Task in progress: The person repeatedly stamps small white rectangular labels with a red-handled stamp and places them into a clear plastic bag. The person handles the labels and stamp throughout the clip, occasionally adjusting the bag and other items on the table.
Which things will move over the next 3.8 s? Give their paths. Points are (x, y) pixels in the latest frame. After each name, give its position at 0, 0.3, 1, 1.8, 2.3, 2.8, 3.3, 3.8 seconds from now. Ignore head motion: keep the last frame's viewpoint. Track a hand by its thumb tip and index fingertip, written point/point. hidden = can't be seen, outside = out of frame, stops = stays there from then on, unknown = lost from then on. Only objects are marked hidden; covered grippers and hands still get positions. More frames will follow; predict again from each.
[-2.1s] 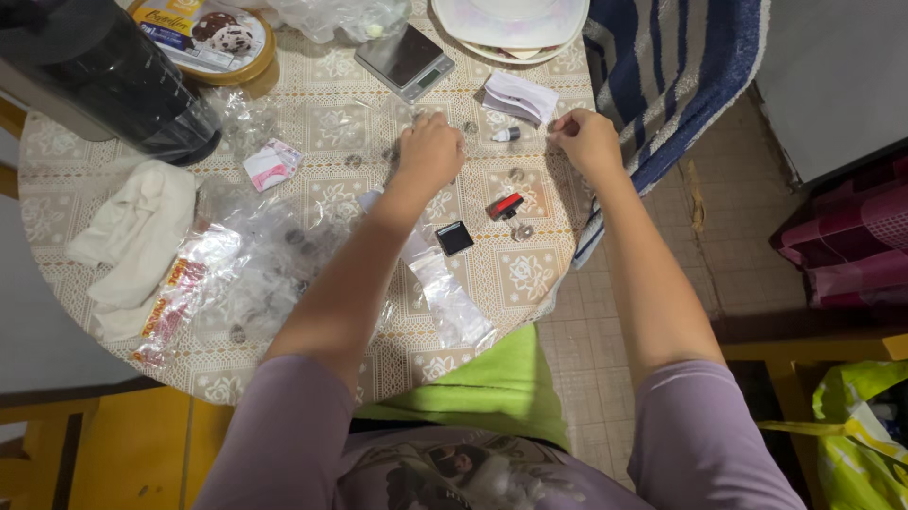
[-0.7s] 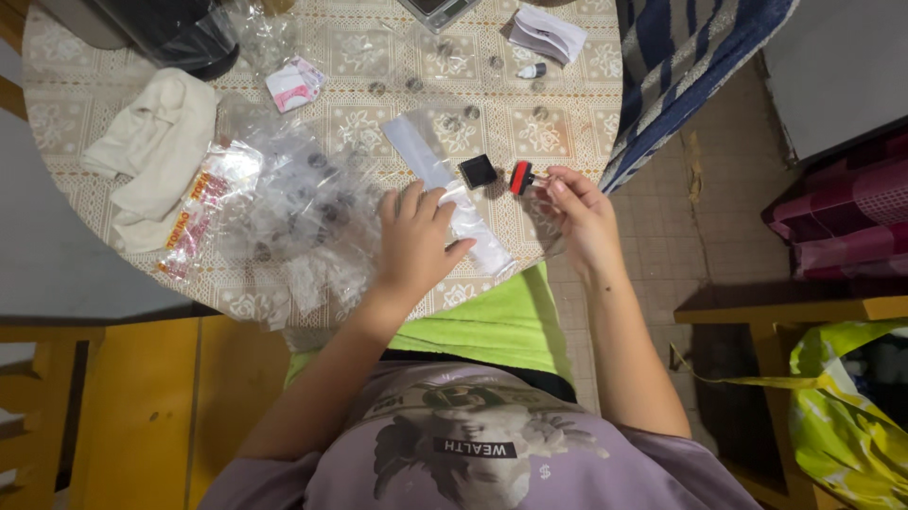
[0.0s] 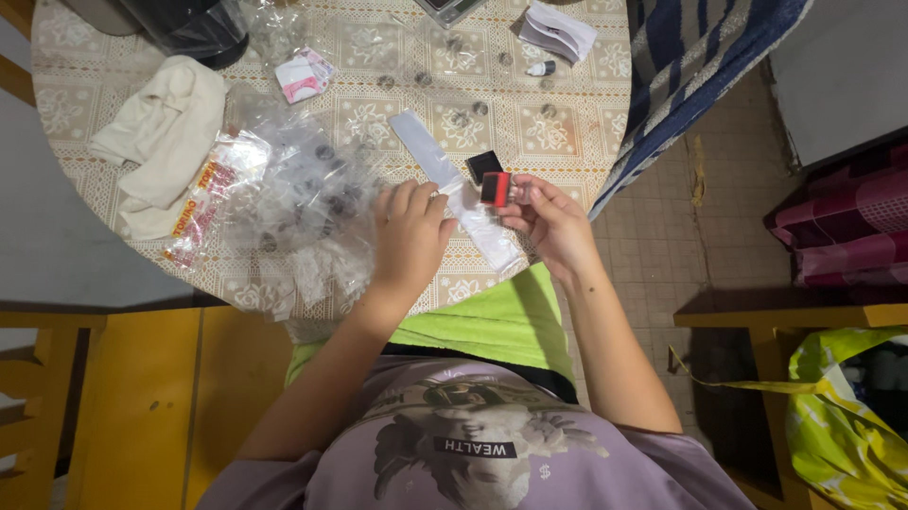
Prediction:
red stamp with clear handle: (501, 190) (516, 195) (467, 199) (459, 214) (533, 160) stops
clear plastic sleeve: (454, 190) (454, 190) (454, 190) (454, 190) (454, 190) (454, 190) (455, 193) (474, 153)
left hand: (454, 223)/(443, 200) (467, 225)/(445, 184) (472, 237)/(437, 156) (468, 231)/(436, 152) (476, 233)/(442, 159) (473, 228)/(456, 199) (465, 242)/(468, 223) (472, 245)/(471, 236)
right hand: (533, 188)/(515, 180) (538, 190)/(512, 185) (468, 200)/(472, 176) (458, 206)/(462, 184) (536, 188)/(549, 181) (490, 232)/(509, 232) (499, 223)/(503, 220) (500, 136)/(496, 149)

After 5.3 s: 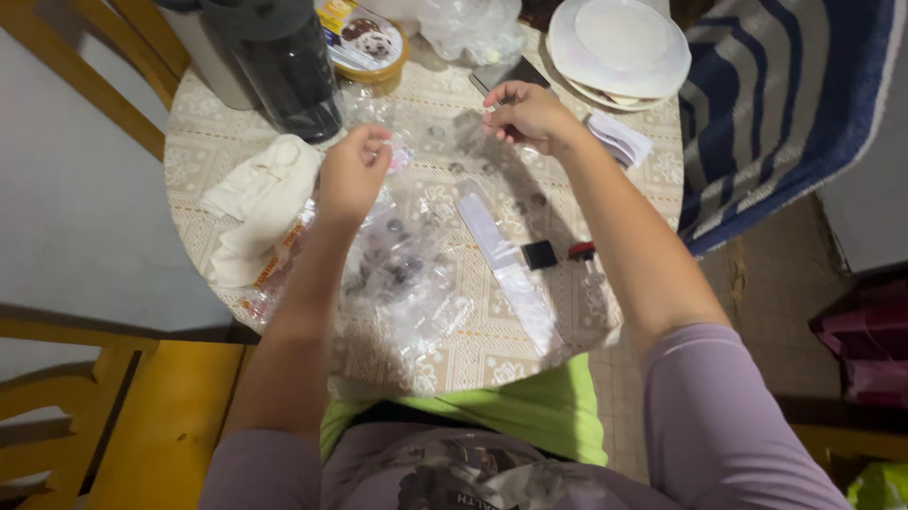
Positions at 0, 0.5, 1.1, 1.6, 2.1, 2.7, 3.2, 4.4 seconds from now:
red stamp with clear handle: (583, 256) (583, 256) (583, 256) (583, 256) (583, 256) (583, 258) (611, 261) (522, 292)
clear plastic sleeve: (437, 133) (419, 128) hidden hidden hidden hidden hidden hidden
left hand: (386, 151)/(386, 139) (408, 181)/(398, 174) (468, 259)/(466, 245) (518, 325)/(507, 291) (519, 326)/(512, 296) (517, 312)/(508, 278) (520, 320)/(506, 261) (521, 324)/(501, 255)
right hand: (491, 116)/(488, 109) (441, 104)/(435, 103) (534, 206)/(536, 197) (589, 290)/(602, 283) (544, 319)/(549, 305) (576, 296)/(603, 274) (617, 283)/(601, 266) (527, 294)/(525, 269)

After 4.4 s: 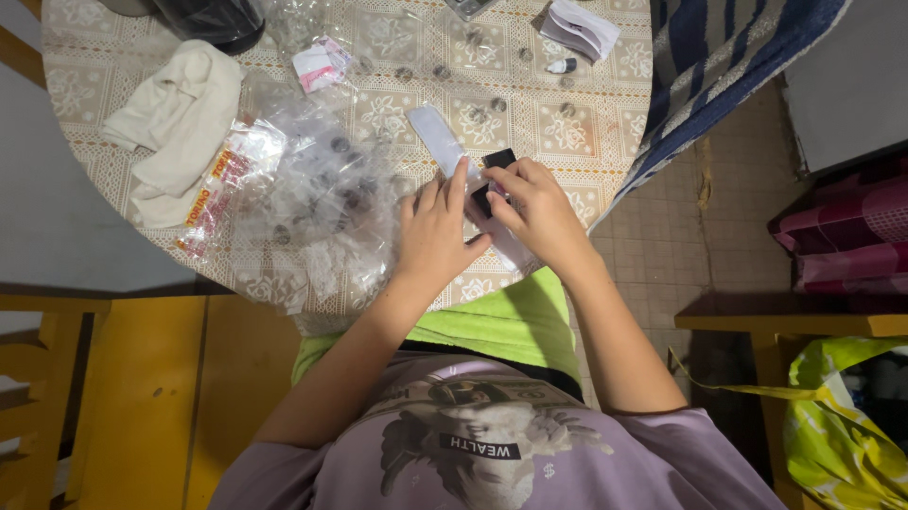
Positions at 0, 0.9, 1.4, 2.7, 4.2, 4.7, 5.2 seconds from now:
red stamp with clear handle: (485, 198) (481, 203) (495, 193) (552, 143) stops
left hand: (488, 238)/(461, 160) (485, 242)/(466, 159) (487, 239)/(461, 158) (489, 246)/(483, 226) (487, 250)/(490, 226) (493, 261)/(490, 240) (493, 262)/(492, 247)
right hand: (491, 200)/(488, 172) (484, 202)/(481, 176) (509, 190)/(507, 170) (519, 196)/(528, 195) (510, 216)/(514, 204) (508, 213)/(510, 209) (514, 194)/(514, 197)

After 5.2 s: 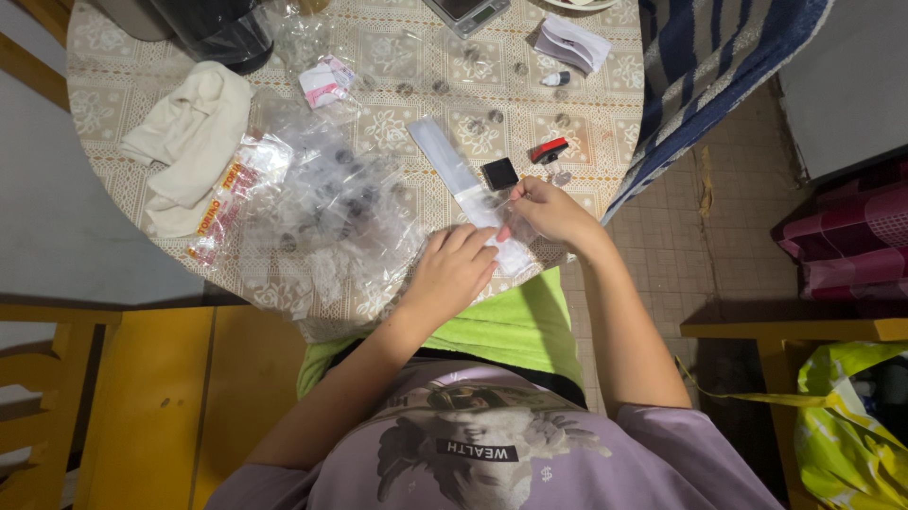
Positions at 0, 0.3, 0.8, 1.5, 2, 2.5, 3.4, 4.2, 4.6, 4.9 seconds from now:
red stamp with clear handle: (550, 154) (550, 154) (550, 154) (550, 154) (550, 154) (550, 154) (552, 153) (566, 180) (563, 196) (509, 205)
clear plastic sleeve: (477, 188) (486, 170) (463, 73) (460, 96) (542, 94) (559, 110) hidden hidden hidden hidden
left hand: (494, 268)/(492, 253) (493, 269)/(492, 254) (490, 267)/(490, 251) (468, 214)/(460, 193) (489, 118)/(498, 107) (505, 145)/(520, 134) (483, 234)/(473, 207) (482, 235)/(470, 190) (484, 237)/(470, 185) (486, 236)/(467, 179)
right hand: (513, 202)/(514, 205) (510, 184)/(510, 182) (487, 3)/(492, 8) (507, 80)/(503, 80) (596, 91)/(596, 75) (607, 113)/(603, 105) (557, 183)/(572, 165) (594, 191)/(576, 182) (587, 196)/(568, 185) (543, 201)/(537, 181)

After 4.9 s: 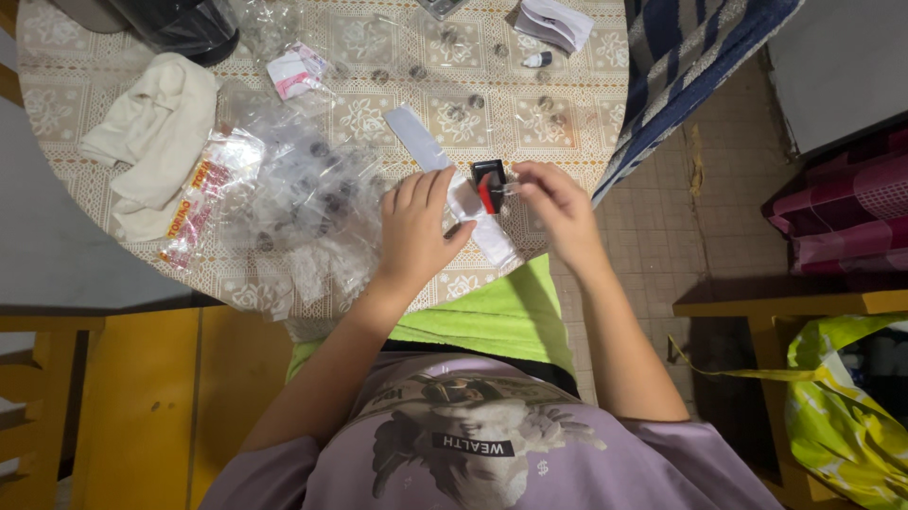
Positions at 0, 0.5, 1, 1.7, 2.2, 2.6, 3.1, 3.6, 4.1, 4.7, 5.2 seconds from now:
red stamp with clear handle: (494, 193) (459, 201) (455, 210) (531, 157) stops
clear plastic sleeve: (457, 190) (457, 190) (457, 190) (457, 190) (457, 190) (454, 187) (432, 86) outside (437, 45) (351, 2) (336, 7)
left hand: (472, 226)/(450, 168) (465, 231)/(446, 165) (465, 230)/(445, 163) (468, 228)/(448, 172) (470, 225)/(451, 183) (470, 242)/(467, 223) (472, 242)/(465, 224) (466, 230)/(457, 210) (432, 97)/(419, 70) (318, 53)/(327, 39) (373, 90)/(347, 43)
right hand: (528, 188)/(520, 167) (469, 200)/(465, 176) (463, 200)/(456, 177) (537, 180)/(548, 166) (491, 224)/(501, 222) (498, 212)/(500, 207) (469, 42)/(462, 53) outside outside outside outside

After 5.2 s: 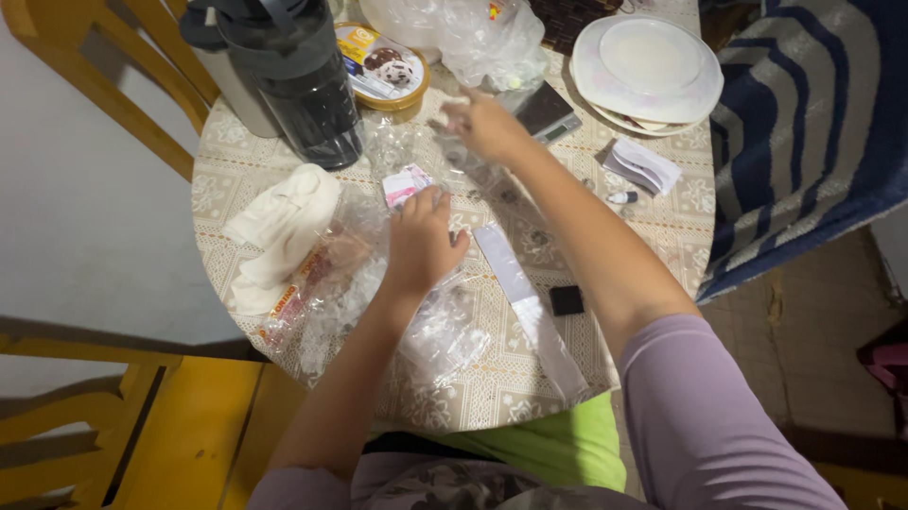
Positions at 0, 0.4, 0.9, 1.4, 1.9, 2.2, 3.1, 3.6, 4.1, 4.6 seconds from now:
red stamp with clear handle: (596, 298) (596, 298) (604, 300) (622, 329) (561, 338) (537, 339) (531, 334) (547, 327) (590, 309) (590, 309)
left hand: (462, 232)/(447, 195) (495, 320)/(488, 291) (536, 359)/(517, 316) (532, 358)/(517, 314) (532, 363)/(511, 299) (530, 365)/(508, 297) (527, 370)/(508, 293) (530, 364)/(506, 293) (532, 358)/(514, 317) (532, 364)/(521, 359)
right hand: (449, 127)/(441, 111) (598, 245)/(604, 225) (605, 331)/(623, 316) (626, 344)/(625, 318) (568, 343)/(574, 321) (531, 342)/(539, 321) (521, 338)/(534, 321) (570, 330)/(578, 312) (587, 343)/(602, 341) (563, 355)/(569, 357)

